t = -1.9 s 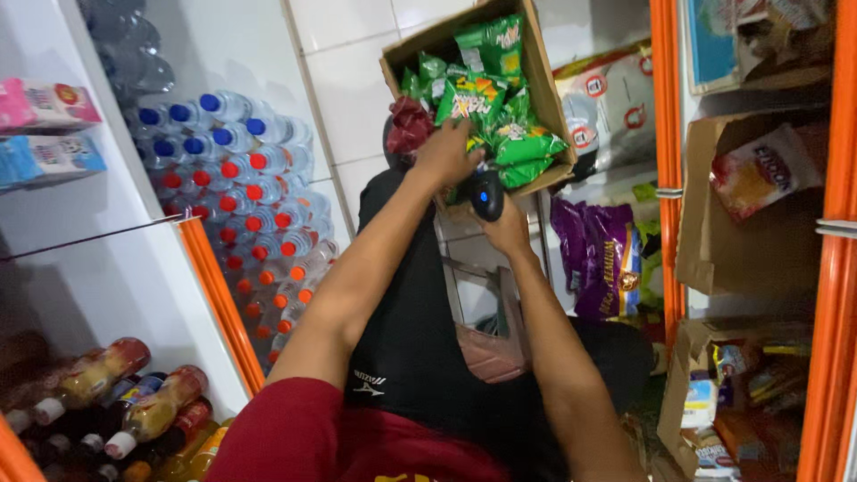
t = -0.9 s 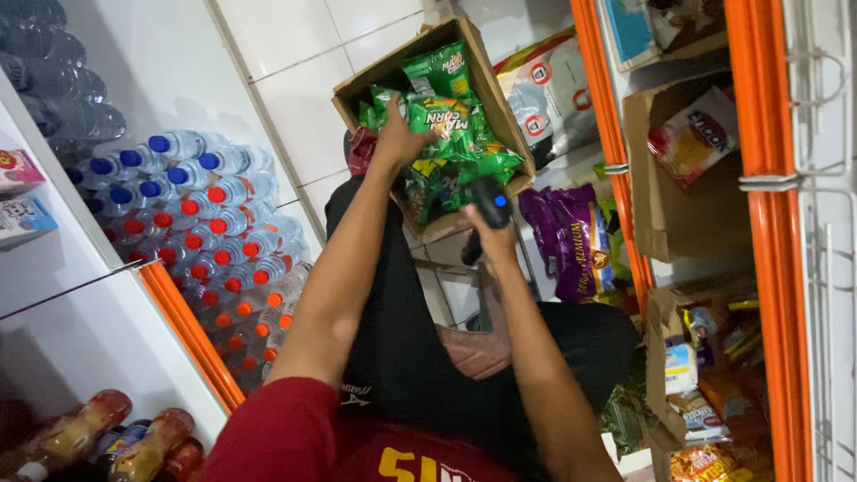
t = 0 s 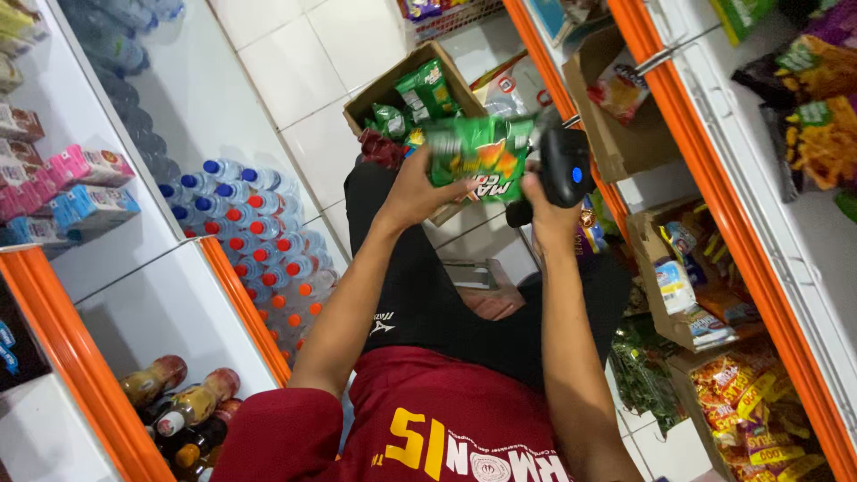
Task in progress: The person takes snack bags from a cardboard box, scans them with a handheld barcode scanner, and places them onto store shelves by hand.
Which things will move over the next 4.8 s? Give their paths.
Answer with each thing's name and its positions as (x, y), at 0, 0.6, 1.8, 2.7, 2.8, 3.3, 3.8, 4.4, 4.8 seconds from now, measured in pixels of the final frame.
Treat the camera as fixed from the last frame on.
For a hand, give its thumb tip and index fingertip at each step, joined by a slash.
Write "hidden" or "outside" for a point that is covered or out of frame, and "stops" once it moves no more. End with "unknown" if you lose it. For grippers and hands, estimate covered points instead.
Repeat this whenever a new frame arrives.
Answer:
black handheld barcode scanner: (564, 166) (617, 203) (652, 229) (666, 241) (636, 249) (579, 256) (707, 247) (726, 329) outside
green Maxi Corn snack bag: (479, 158) (538, 193) (578, 222) (596, 169) (600, 160) (607, 157) (609, 206) (775, 285) outside
left hand: (476, 185)/(468, 150) (492, 191)/(472, 145) (532, 232)/(550, 205) (549, 179)/(557, 155) (555, 167)/(564, 143) (561, 167)/(573, 140) (550, 214)/(558, 199) (685, 319)/(696, 229) outside
right hand: (525, 178)/(545, 156) (559, 221)/(596, 179) (590, 246)/(623, 202) (621, 242)/(638, 227) (593, 258)/(606, 241) (542, 276)/(560, 251) (638, 253)/(686, 218) (680, 312)/(713, 296) outside

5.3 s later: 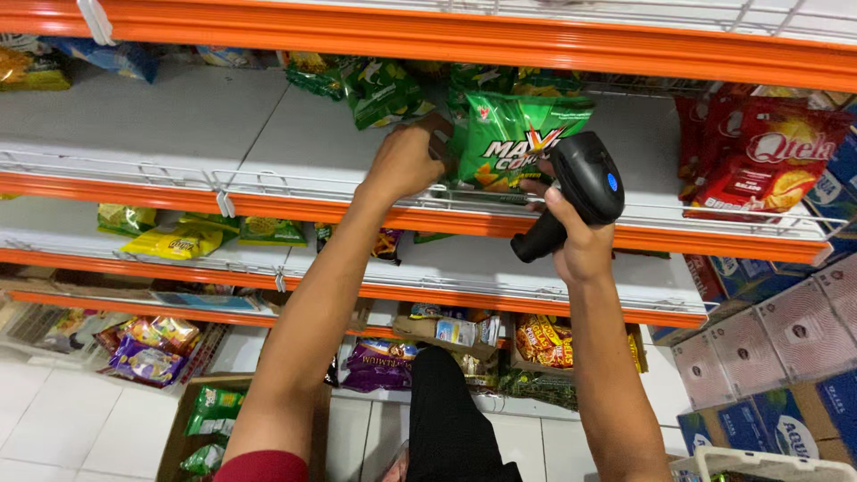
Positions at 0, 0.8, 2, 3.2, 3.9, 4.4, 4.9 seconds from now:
black handheld barcode scanner: (584, 181) (535, 171) (472, 299) (305, 455) (318, 449) (316, 427) (302, 369)
green Maxi Corn snack bag: (520, 143) (486, 143) (489, 166) hidden hidden hidden hidden
green Maxi Corn snack bag: (214, 410) (214, 410) (214, 410) (214, 410) (194, 425) (183, 419) (189, 440)
left hand: (446, 163)/(448, 131) (431, 140)/(443, 117) (382, 241)/(379, 227) (272, 454)/(262, 456) (244, 441)/(205, 433) (233, 424)/(211, 435) (229, 443)/(209, 447)
right hand: (547, 196)/(560, 155) (506, 194)/(509, 183) (433, 302)/(439, 278) (303, 474)/(306, 456) (312, 470)/(323, 456) (312, 450)/(312, 443) (285, 407)/(291, 375)

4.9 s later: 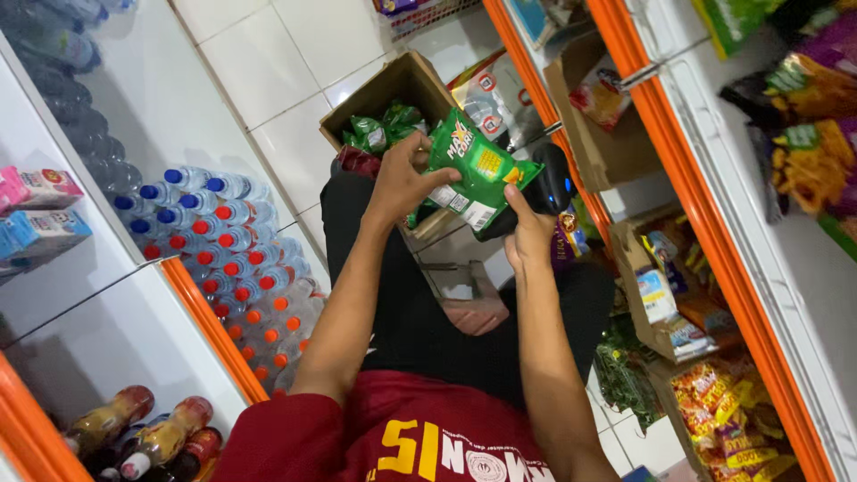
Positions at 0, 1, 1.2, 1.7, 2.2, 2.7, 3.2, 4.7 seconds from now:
black handheld barcode scanner: (550, 179) (658, 254) (661, 257) (688, 265) (727, 254) (620, 291) (583, 298) (727, 327)
green Maxi Corn snack bag: (477, 169) (587, 235) (586, 234) (622, 269) (665, 275) (654, 226) (638, 212) (702, 261)
left hand: (456, 176)/(435, 157) (534, 214)/(547, 200) (541, 216)/(550, 204) (552, 225)/(563, 223) (572, 289)/(605, 230) (570, 263)/(594, 185) (565, 248)/(590, 177) (620, 265)/(619, 228)
right hand: (506, 193)/(531, 169) (596, 245)/(624, 237) (608, 249)/(636, 239) (617, 267)/(669, 226) (657, 256)/(710, 225) (582, 302)/(600, 288) (542, 315)/(552, 315) (667, 312)/(709, 286)

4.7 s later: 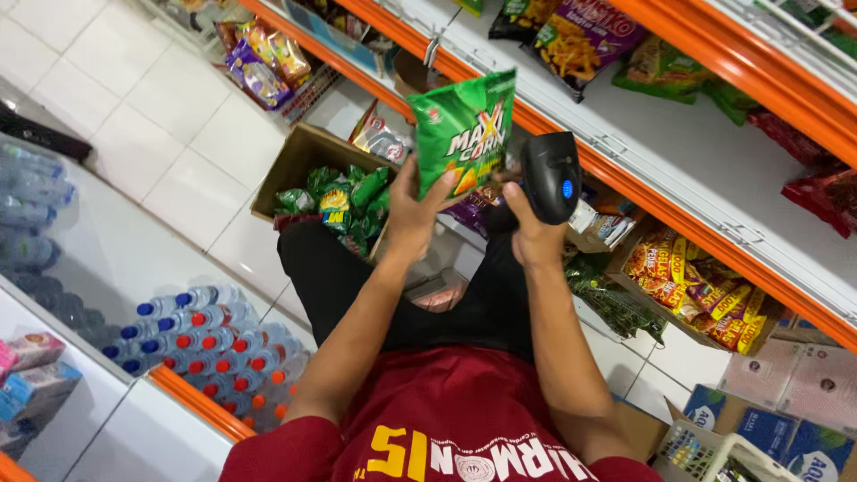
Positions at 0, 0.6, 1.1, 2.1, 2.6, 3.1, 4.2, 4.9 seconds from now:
black handheld barcode scanner: (550, 177) (764, 206) outside outside outside (723, 186) (398, 254) (433, 220)
green Maxi Corn snack bag: (463, 134) (754, 96) outside outside outside outside hidden hidden
left hand: (450, 176)/(445, 154) (628, 121)/(627, 55) outside outside outside (636, 59)/(642, 37) (375, 250)/(363, 244) (370, 226)/(369, 220)
right hand: (502, 190)/(524, 157) (690, 229)/(734, 168) outside outside (842, 118)/outside (671, 158)/(764, 115) (391, 270)/(401, 265) (417, 231)/(427, 225)

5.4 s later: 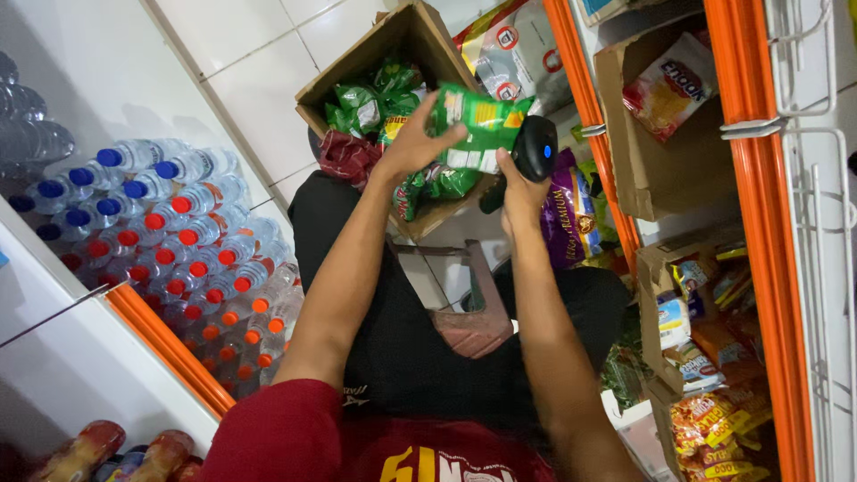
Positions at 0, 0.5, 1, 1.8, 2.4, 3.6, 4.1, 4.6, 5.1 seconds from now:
black handheld barcode scanner: (534, 149) (539, 151) (543, 170) (635, 251) (742, 329) (623, 414) (786, 390) (816, 453) outside
green Maxi Corn snack bag: (478, 129) (474, 122) (475, 130) (516, 196) (642, 303) (711, 333) (671, 378) (847, 413) outside
left hand: (466, 126)/(444, 89) (463, 125)/(456, 120) (459, 135)/(449, 133) (483, 195)/(473, 134) (584, 382)/(632, 309) (606, 374)/(689, 315) (580, 387)/(607, 349) (696, 390)/(734, 334) (784, 445)/(816, 392)
right hand: (495, 159)/(515, 142) (503, 161)/(515, 147) (505, 171)/(524, 163) (590, 235)/(617, 222) (674, 322)/(710, 298) (567, 441)/(581, 412) (679, 393)/(765, 354) (754, 414)/(807, 423) outside

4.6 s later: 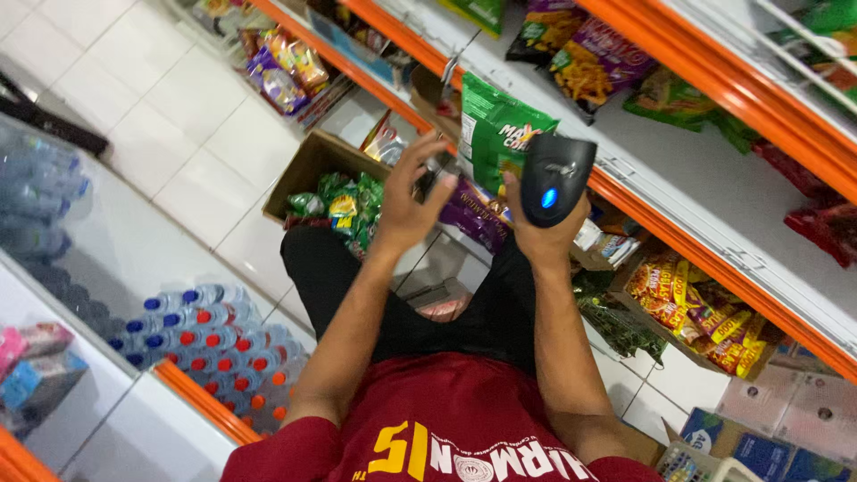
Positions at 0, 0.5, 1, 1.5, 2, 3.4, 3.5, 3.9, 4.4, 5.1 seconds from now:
black handheld barcode scanner: (554, 178) (646, 199) (819, 238) outside outside outside (843, 194) (472, 189) (409, 240) (434, 212)
green Maxi Corn snack bag: (502, 137) (571, 157) (768, 171) outside outside outside outside hidden hidden hidden
green snack bag: (379, 219) (379, 219) (379, 219) (379, 219) (379, 219) (379, 219) (379, 219) (379, 219) (379, 219) (385, 200)
left hand: (455, 177)/(445, 141) (525, 181)/(532, 151) (664, 182)/(673, 116) outside outside (772, 58)/(796, 15) (682, 92)/(684, 80) (416, 191)/(413, 189) (377, 234)/(363, 224) (405, 219)/(389, 212)
right hand: (508, 178)/(535, 166) (602, 214)/(641, 163) (742, 245)/(784, 202) outside outside outside (769, 221)/(795, 140) (457, 215)/(458, 203) (407, 255)/(412, 250) (421, 221)/(420, 223)

